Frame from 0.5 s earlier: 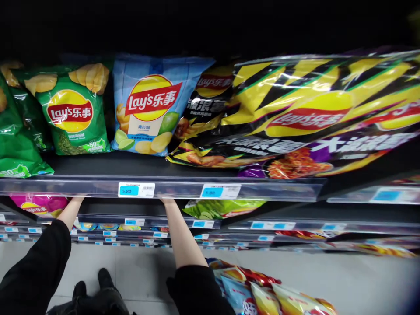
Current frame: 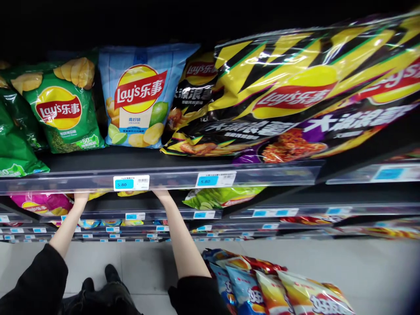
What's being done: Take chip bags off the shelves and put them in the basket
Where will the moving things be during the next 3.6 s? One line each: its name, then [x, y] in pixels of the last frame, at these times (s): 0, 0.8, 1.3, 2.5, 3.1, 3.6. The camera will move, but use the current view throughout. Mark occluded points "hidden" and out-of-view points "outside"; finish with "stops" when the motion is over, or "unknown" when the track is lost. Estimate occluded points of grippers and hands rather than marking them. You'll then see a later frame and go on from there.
yellow Lay's chip bag: hidden [79, 260] [51, 288] outside [30, 309] [30, 314]

